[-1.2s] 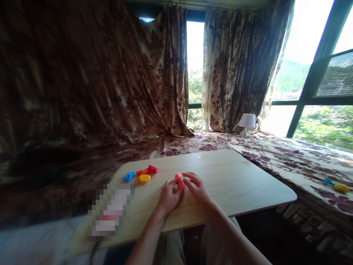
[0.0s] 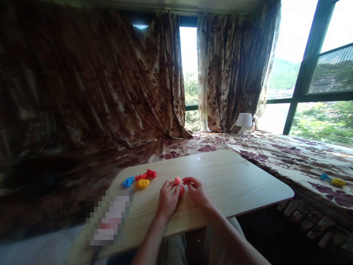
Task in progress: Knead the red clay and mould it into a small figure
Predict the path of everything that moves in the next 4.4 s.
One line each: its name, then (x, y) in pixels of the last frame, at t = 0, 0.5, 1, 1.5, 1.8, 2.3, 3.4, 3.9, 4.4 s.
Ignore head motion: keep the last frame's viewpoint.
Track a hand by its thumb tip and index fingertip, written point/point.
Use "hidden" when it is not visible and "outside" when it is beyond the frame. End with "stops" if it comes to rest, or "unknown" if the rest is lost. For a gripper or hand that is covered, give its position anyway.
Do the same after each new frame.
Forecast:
right hand: (188, 183)/(182, 182) (188, 184)/(182, 184) (184, 189)/(180, 187) (184, 188)/(181, 186) (184, 189)/(181, 188) (184, 188)/(181, 187) (182, 181)/(180, 179) stops

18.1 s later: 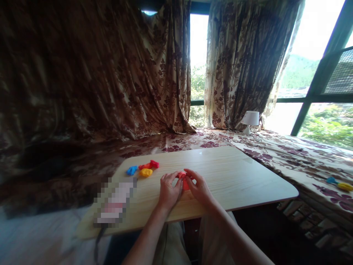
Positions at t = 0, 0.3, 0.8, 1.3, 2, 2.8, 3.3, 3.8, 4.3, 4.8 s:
right hand: (186, 177)/(183, 171) (186, 176)/(184, 175) (186, 176)/(184, 176) (187, 176)/(184, 174) (186, 177)/(183, 177) (187, 177)/(183, 176) (186, 177)/(181, 175) (184, 179)/(180, 179) (186, 177)/(185, 177) (186, 177)/(184, 174)

